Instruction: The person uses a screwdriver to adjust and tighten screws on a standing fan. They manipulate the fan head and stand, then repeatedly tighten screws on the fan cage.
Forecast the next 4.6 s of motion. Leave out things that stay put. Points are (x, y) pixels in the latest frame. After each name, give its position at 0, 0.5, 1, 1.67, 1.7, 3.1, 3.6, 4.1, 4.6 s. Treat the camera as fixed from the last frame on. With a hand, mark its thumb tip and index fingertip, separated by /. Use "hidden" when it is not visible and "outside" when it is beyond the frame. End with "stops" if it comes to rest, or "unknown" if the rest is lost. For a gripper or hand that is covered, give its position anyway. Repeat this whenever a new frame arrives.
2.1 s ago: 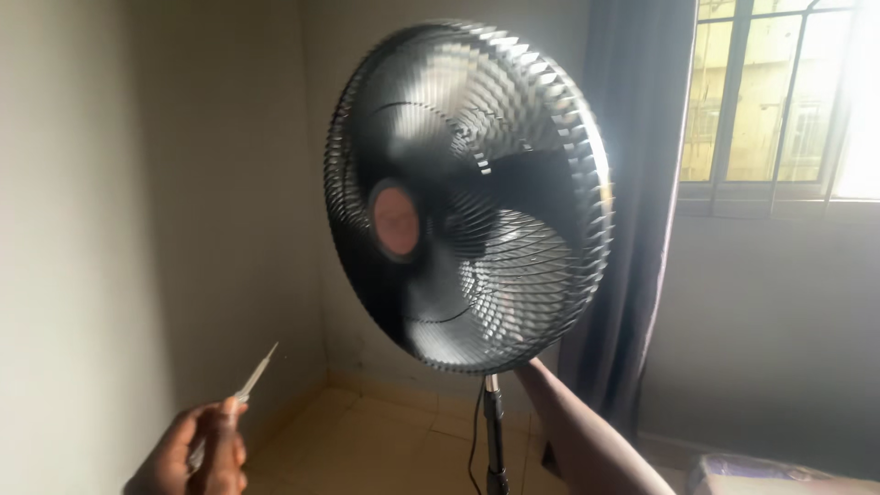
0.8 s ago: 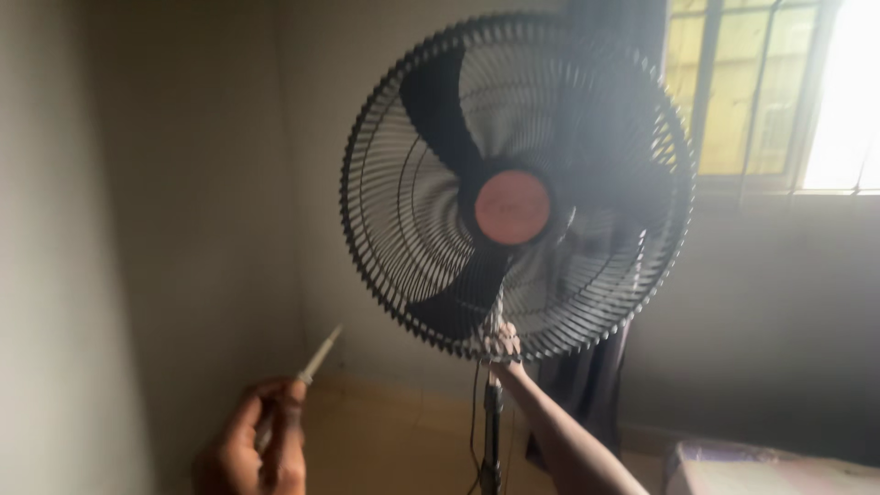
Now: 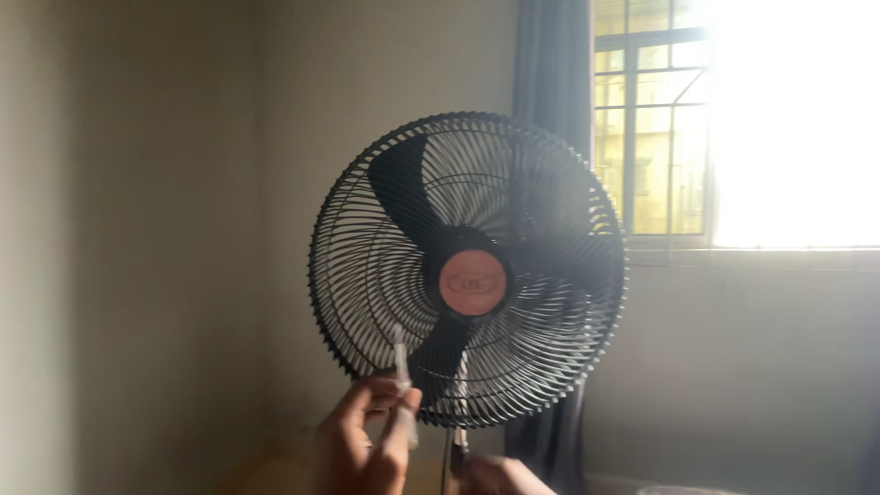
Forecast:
black standing fan: (470, 285) (470, 285) (470, 285) (442, 286) (439, 285) (391, 297) (469, 306) stops
clear-handled screwdriver: (404, 382) (546, 417) (612, 394) hidden hidden (573, 393) (621, 365) (678, 356) (612, 391)
left hand: (412, 393)/(403, 384) (540, 423)/(538, 413) (440, 390)/(403, 407) (388, 349)/(369, 375) (386, 348)/(366, 375) (320, 371)/(337, 386) (502, 391)/(474, 380) (612, 347)/(607, 327) (579, 363)/(588, 342)
right hand: (471, 452)/(447, 439) (557, 425)/(539, 410) (619, 396)/(606, 398) (441, 404)/(434, 395) (440, 402)/(432, 393) (573, 411)/(563, 387) (632, 382)/(627, 346) (683, 372)/(695, 355) (636, 412)/(625, 399)

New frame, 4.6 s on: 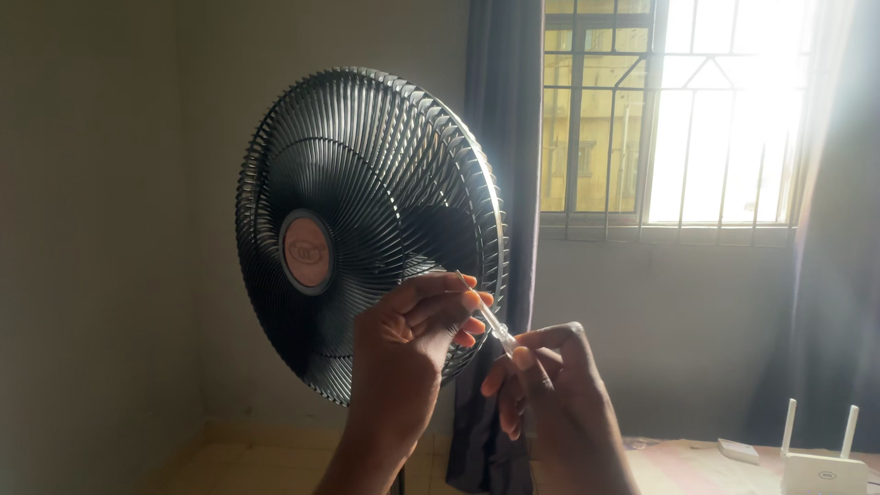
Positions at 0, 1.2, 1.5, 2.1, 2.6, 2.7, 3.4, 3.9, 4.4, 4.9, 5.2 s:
black standing fan: (355, 256) (355, 256) (355, 256) (330, 254) (326, 252) (326, 251) (339, 252) stops
clear-handled screwdriver: (498, 330) (505, 325) (515, 335) (424, 215) (423, 220) (423, 220) (425, 236) (426, 238) stops
left hand: (464, 304)/(473, 284) (465, 315)/(458, 260) (508, 340)/(506, 288) (428, 218)/(433, 206) (427, 221)/(432, 214) (428, 221)/(433, 214) (434, 232)/(430, 228) (436, 235)/(432, 230) (442, 241)/(435, 236) stops
right hand: (522, 349)/(516, 339) (513, 358)/(524, 327) (489, 340)/(510, 309) (489, 235)/(490, 208) (481, 233)/(483, 200) (478, 233)/(482, 202) (479, 242)/(487, 208) (479, 246)/(488, 208) stops

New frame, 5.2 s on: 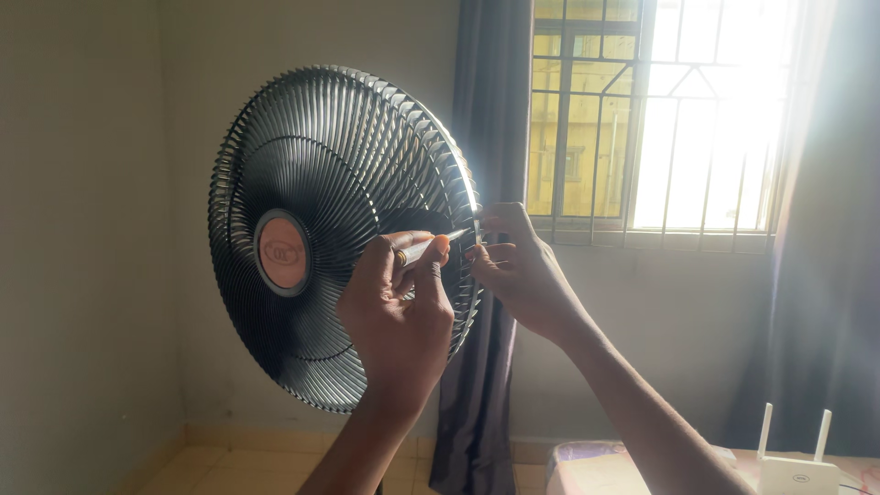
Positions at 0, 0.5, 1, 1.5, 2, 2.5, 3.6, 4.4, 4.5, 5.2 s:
black standing fan: (327, 254) (330, 254) (324, 254) (317, 236) (321, 248) (306, 242) outside outside outside outside
clear-handled screwdriver: (428, 247) (438, 247) (453, 235) (447, 235) (442, 234) (437, 234) (434, 87) (473, 105) (475, 104) (435, 97)
left hand: (438, 246)/(431, 238) (446, 246)/(442, 239) (453, 237)/(442, 237) (454, 235)/(434, 226) (451, 221)/(417, 248) (445, 234)/(419, 255) (431, 82)/(448, 99) outside (347, 13)/(433, 31) (349, 17)/(426, 34)
right hand: (475, 255)/(484, 215) (474, 254)/(485, 220) (475, 249)/(484, 217) (480, 249)/(485, 218) (480, 253)/(485, 225) (469, 249)/(477, 215) (461, 60)/(476, 59) (462, 88)/(456, 128) (466, 87)/(467, 130) (435, 77)/(428, 122)

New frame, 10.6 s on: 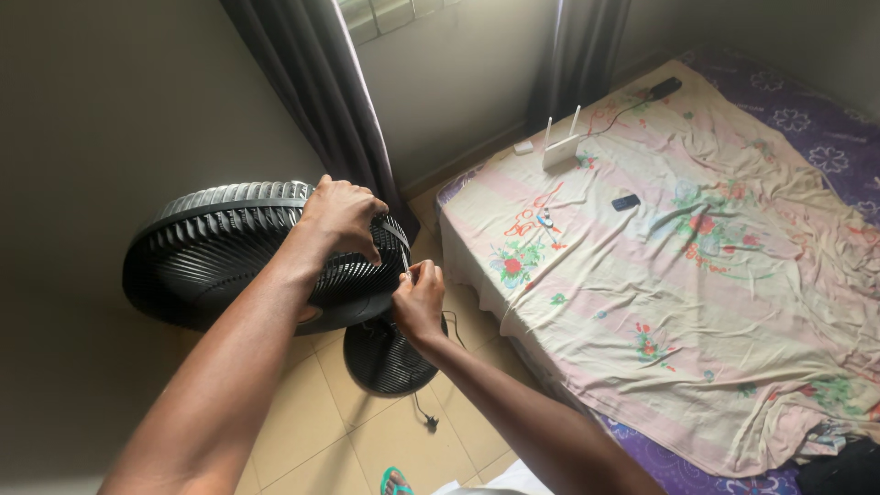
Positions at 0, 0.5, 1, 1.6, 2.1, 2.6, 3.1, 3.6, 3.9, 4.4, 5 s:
right hand: (406, 274)/(413, 274) (407, 274)/(405, 285) (412, 273)/(411, 282) (413, 270)/(409, 282) (413, 275)/(398, 285) (411, 271)/(396, 278) (402, 268)/(401, 277) (416, 271)/(400, 285) (419, 268)/(414, 280) (407, 274)/(410, 281) (405, 274)/(409, 287)

